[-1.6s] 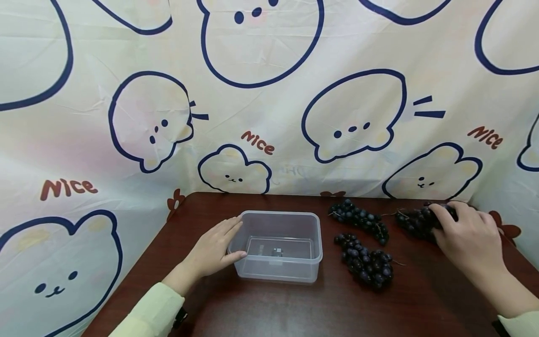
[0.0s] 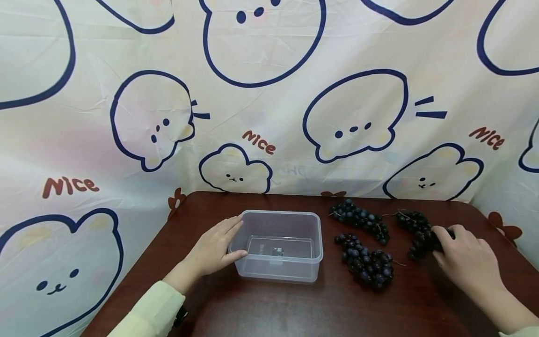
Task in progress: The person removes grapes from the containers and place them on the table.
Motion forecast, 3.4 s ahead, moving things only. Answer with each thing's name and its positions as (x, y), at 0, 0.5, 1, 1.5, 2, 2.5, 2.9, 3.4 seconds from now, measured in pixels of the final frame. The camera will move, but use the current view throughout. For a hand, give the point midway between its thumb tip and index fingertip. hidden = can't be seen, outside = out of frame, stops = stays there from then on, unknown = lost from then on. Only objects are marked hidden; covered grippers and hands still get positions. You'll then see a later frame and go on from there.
bunch of dark grapes: (430, 243) (430, 249) (432, 254) stops
right hand: (431, 240) (434, 249) (436, 259) (432, 264) (430, 265) (429, 263) stops

